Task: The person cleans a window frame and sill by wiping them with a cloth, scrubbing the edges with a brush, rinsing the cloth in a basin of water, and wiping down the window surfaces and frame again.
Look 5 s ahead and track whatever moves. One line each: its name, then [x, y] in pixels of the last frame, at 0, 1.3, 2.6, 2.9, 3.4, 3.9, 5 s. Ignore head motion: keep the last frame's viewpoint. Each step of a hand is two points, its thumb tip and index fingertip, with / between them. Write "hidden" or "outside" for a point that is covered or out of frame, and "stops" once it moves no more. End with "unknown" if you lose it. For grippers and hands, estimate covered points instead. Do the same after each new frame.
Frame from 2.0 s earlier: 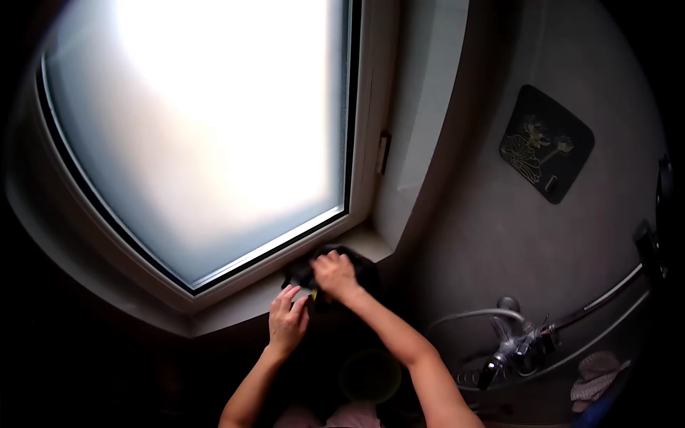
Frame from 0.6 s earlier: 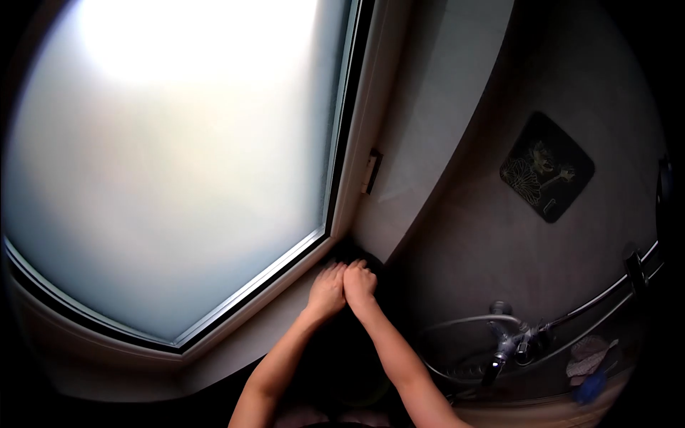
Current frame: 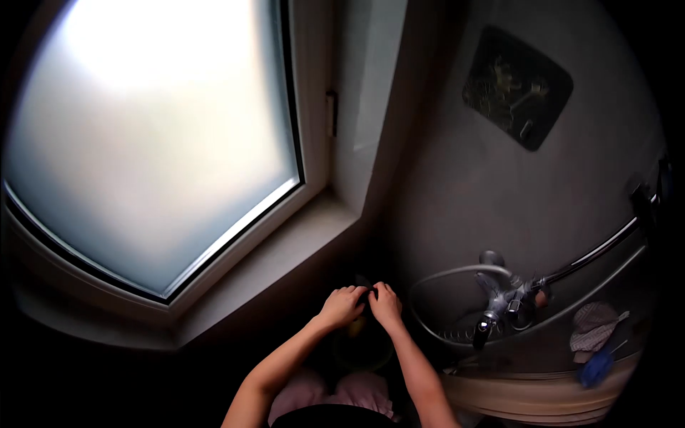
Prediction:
dark grey and yellow cloth: [362, 305] [363, 338] [399, 374] [395, 364] [394, 362] [371, 358] [391, 339]
left hand: [362, 305]/[365, 289] [350, 378]/[350, 374] [385, 375]/[382, 361] [394, 377]/[393, 358] [401, 386]/[407, 364] [362, 380]/[353, 339] [406, 354]/[387, 323]
right hand: [372, 291]/[376, 287] [356, 354]/[355, 346] [422, 380]/[424, 376] [383, 383]/[407, 362] [360, 364]/[394, 340] [378, 356]/[382, 345] [404, 328]/[397, 325]

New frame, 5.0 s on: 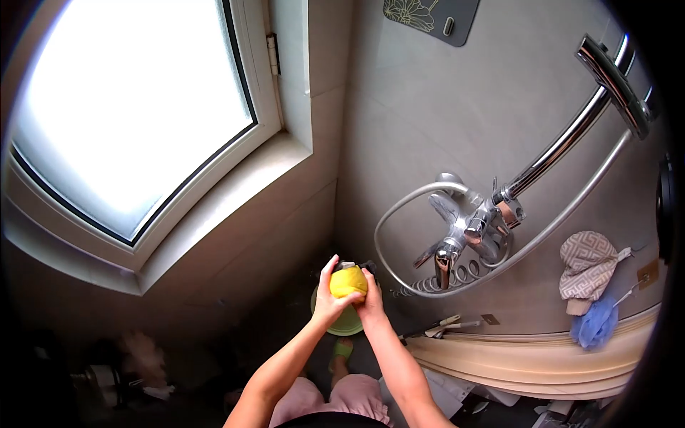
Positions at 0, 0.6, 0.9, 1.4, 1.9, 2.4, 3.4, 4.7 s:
dark grey and yellow cloth: [348, 280] [354, 287] [351, 292] [357, 286] [358, 294] [351, 301] [301, 251] [264, 175]
left hand: [360, 294]/[339, 259] [344, 261]/[365, 270] [366, 255]/[367, 273] [375, 289]/[381, 294] [366, 306]/[370, 304] [364, 298]/[362, 290] [306, 270]/[302, 253] [249, 201]/[248, 182]
right hand: [363, 270]/[357, 268] [350, 290]/[359, 276] [351, 302]/[350, 285] [349, 310]/[344, 304] [343, 321]/[342, 315] [332, 319]/[334, 314] [283, 210]/[283, 220] [272, 157]/[281, 150]

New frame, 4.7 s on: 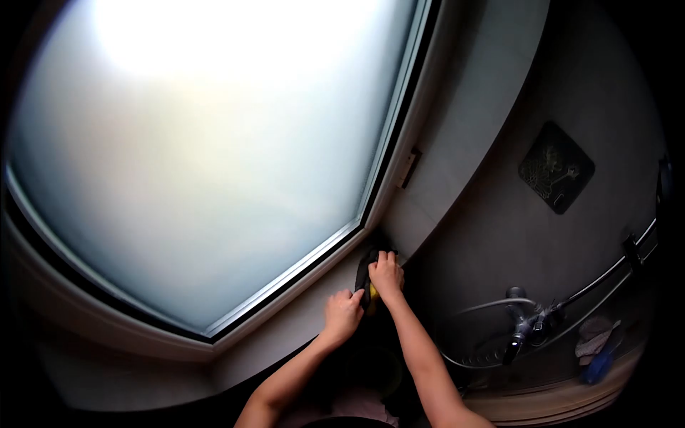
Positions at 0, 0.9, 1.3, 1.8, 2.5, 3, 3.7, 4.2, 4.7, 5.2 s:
dark grey and yellow cloth: [369, 280] [346, 270] [349, 277] [349, 276] [250, 360] [332, 311] [381, 272] [377, 276] [376, 278] [379, 340]
left hand: [360, 307]/[360, 289] [347, 301]/[346, 292] [334, 311]/[336, 299] [339, 318]/[340, 305] [249, 395]/[247, 387] [313, 348]/[319, 337] [368, 282]/[371, 275] [366, 286]/[371, 276] [369, 287]/[372, 279] [374, 342]/[381, 330]
right hand: [372, 261]/[379, 254] [326, 274]/[328, 263] [332, 269]/[335, 253] [343, 259]/[346, 246] [243, 354]/[245, 350] [332, 300]/[322, 290] [375, 248]/[377, 245] [375, 253]/[377, 251] [376, 259]/[380, 251] [375, 309]/[379, 306]

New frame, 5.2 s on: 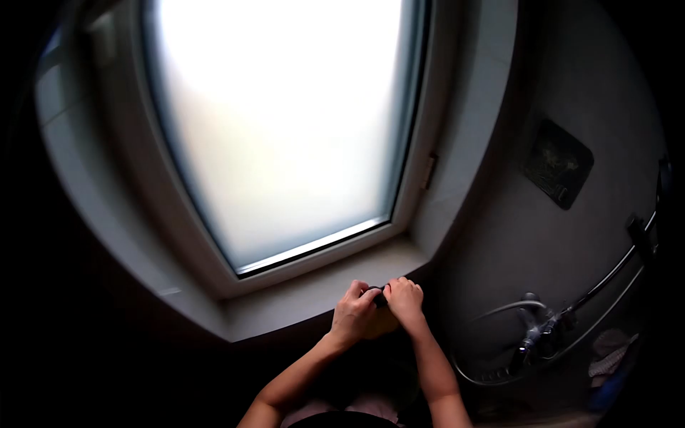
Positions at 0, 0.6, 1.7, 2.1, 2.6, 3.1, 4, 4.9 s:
dark grey and yellow cloth: [380, 310] [147, 301] [172, 359] [260, 391] [233, 321] [309, 295] [341, 270] [357, 273]
frosted glass window sash: [289, 112] [289, 112] [316, 67] [444, 143] [417, 191] stops
left hand: [370, 302]/[378, 291] [125, 250]/[129, 229] [168, 300]/[164, 278] [256, 363]/[269, 353] [243, 281]/[253, 280] [290, 289]/[295, 278] [315, 263]/[318, 251] [312, 268]/[317, 251]

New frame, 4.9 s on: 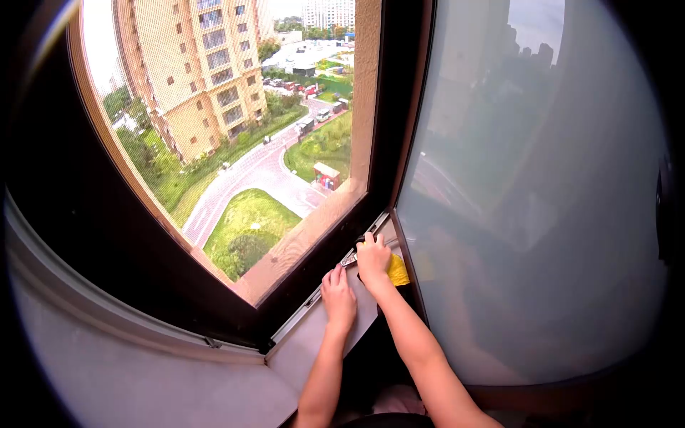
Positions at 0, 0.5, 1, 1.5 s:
left hand: [347, 287]/[342, 267] [348, 284]/[345, 266] [344, 287]/[344, 269] [330, 287]/[328, 263]

